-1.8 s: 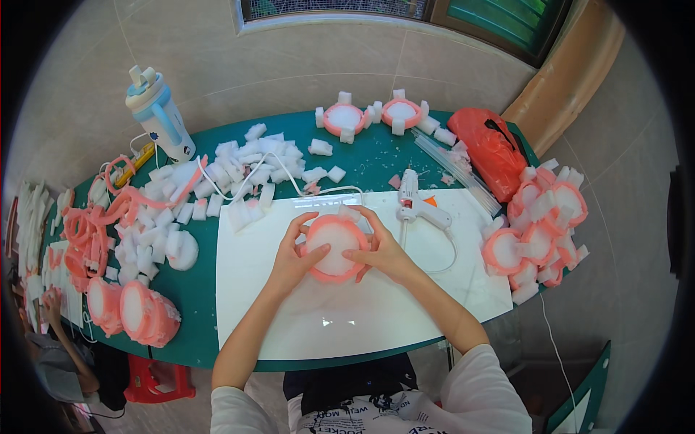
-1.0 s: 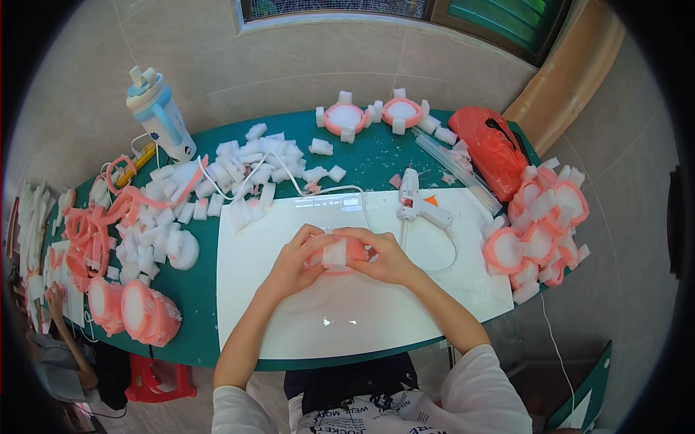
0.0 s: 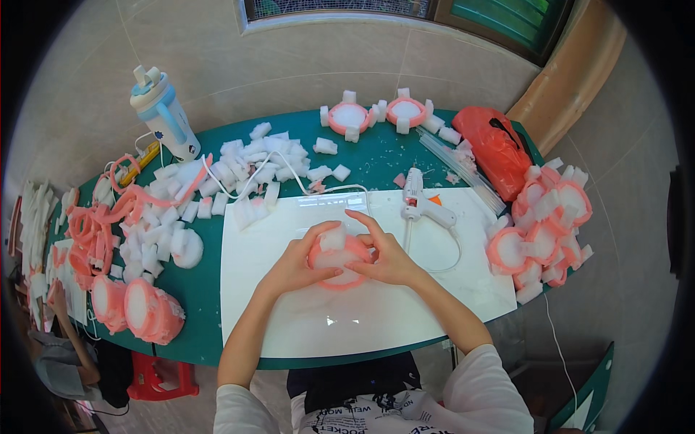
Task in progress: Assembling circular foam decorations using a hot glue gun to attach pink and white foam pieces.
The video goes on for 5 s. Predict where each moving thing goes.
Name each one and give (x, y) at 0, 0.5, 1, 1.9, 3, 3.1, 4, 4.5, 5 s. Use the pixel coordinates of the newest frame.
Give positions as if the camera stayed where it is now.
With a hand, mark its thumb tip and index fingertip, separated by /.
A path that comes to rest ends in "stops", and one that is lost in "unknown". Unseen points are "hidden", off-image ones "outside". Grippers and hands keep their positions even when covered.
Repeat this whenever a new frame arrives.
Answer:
pink-rimmed white foam disc: (339, 260) (340, 263) (274, 203) (289, 206) (303, 213) (304, 212) (298, 208) stops
white hot glue gun: (417, 201) (417, 201) (418, 200) (414, 191) (375, 231) (375, 231) (376, 232) (407, 190) (408, 197)
left hand: (339, 274)/(336, 224) (340, 275)/(336, 223) (266, 204)/(253, 190) (272, 207)/(280, 203) (285, 212)/(293, 206) (285, 212)/(293, 206) (278, 209)/(290, 209) (277, 206)/(284, 204) (283, 206)/(285, 205)
right hand: (353, 267)/(348, 211) (352, 267)/(350, 215) (438, 216)/(441, 198) (404, 224)/(397, 207) (374, 258)/(371, 244) (374, 258)/(371, 244) (378, 253)/(377, 246) (419, 208)/(426, 188) (251, 282)/(235, 266)

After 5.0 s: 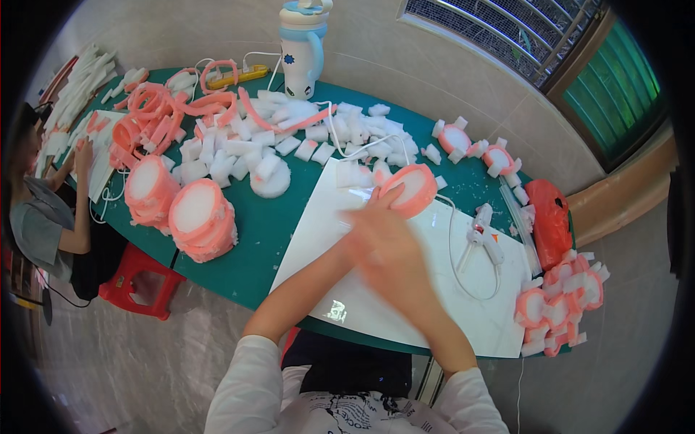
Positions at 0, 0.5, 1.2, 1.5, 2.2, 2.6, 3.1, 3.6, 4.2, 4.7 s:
pink-rimmed white foam disc: (408, 191) (417, 195) (412, 186) (403, 186) (404, 197) (411, 204) (415, 208) (415, 213) (403, 209) (404, 214)
small white foam block: hidden (267, 144) (345, 206) (459, 221) (447, 225) (444, 235) (440, 238) (441, 238) (433, 227) (431, 231)
left hand: (400, 186)/(393, 186) (408, 188)/(407, 185) (398, 193)/(396, 185) (394, 180)/(392, 178) (403, 190)/(389, 181) (415, 202)/(391, 183) (418, 209)/(393, 181) (419, 214)/(396, 188) (408, 207)/(380, 182) (408, 214)/(388, 185)
right hand: (364, 238)/(361, 216) (285, 174)/(273, 159) (352, 220)/(350, 182) (461, 232)/(453, 208) (457, 229)/(454, 215) (461, 225)/(444, 224) (457, 225)/(437, 229) (452, 228)/(442, 229) (430, 240)/(433, 224) (428, 243)/(434, 229)

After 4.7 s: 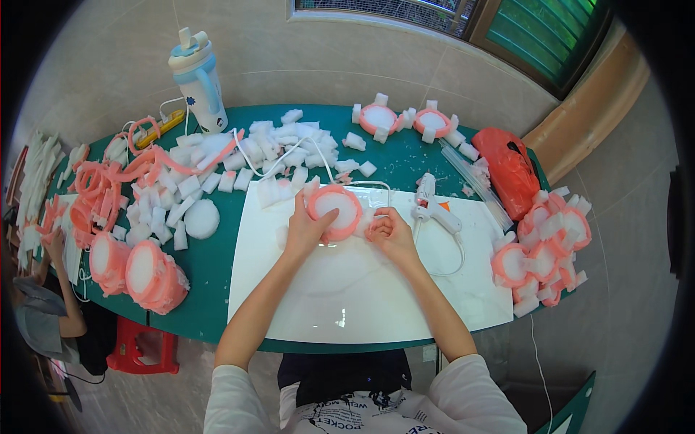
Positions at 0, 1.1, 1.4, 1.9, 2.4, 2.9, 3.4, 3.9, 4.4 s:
left hand: (336, 212)/(310, 189) (326, 216)/(311, 222) (320, 218)/(308, 222) (313, 214)/(305, 218) (309, 203)/(299, 222) (308, 199)/(303, 217) (315, 200)/(308, 220) stops
right hand: (368, 233)/(372, 217) (375, 224)/(376, 205) (381, 224)/(380, 203) (380, 223)/(380, 204) (379, 219)/(380, 204) (379, 218)/(382, 208) (379, 219)/(382, 209) stops

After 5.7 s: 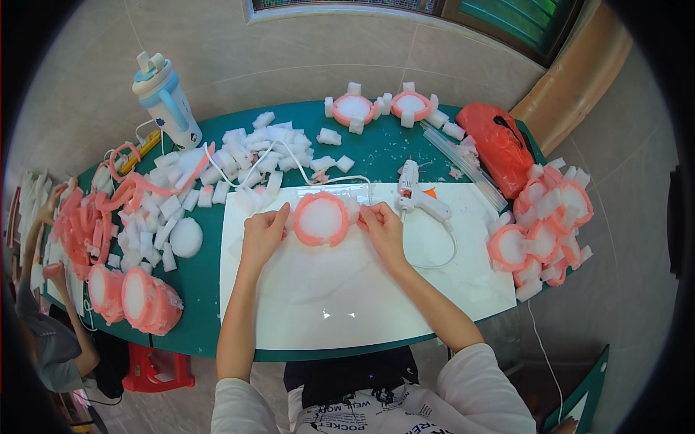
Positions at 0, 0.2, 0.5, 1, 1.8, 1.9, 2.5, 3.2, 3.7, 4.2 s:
right hand: (363, 208)/(362, 215) (364, 208)/(362, 219) (363, 208)/(361, 219) (363, 208)/(361, 219) (365, 208)/(363, 213) (364, 208)/(364, 213) (360, 212)/(364, 211) (356, 219)/(361, 197) (360, 222)/(365, 197) (362, 219)/(360, 207)

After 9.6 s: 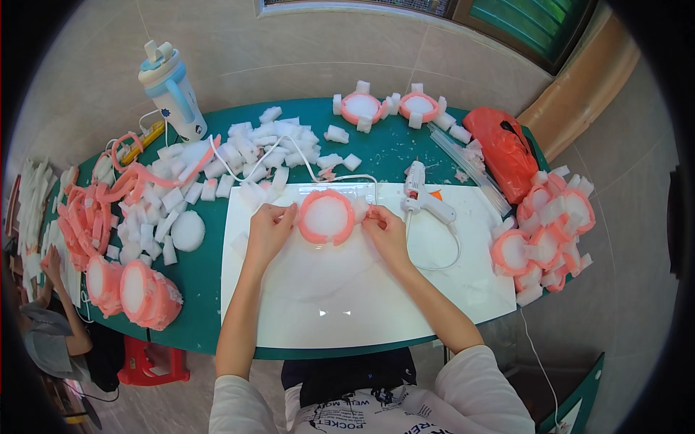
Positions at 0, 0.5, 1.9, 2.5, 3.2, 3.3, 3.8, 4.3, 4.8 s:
left hand: (294, 207)/(291, 213) (294, 207)/(290, 212) (293, 207)/(291, 209) (293, 208)/(290, 209) (280, 205)/(277, 197) (279, 208)/(277, 199) (272, 202)/(280, 201) (280, 208)/(284, 203) (281, 209)/(282, 205)

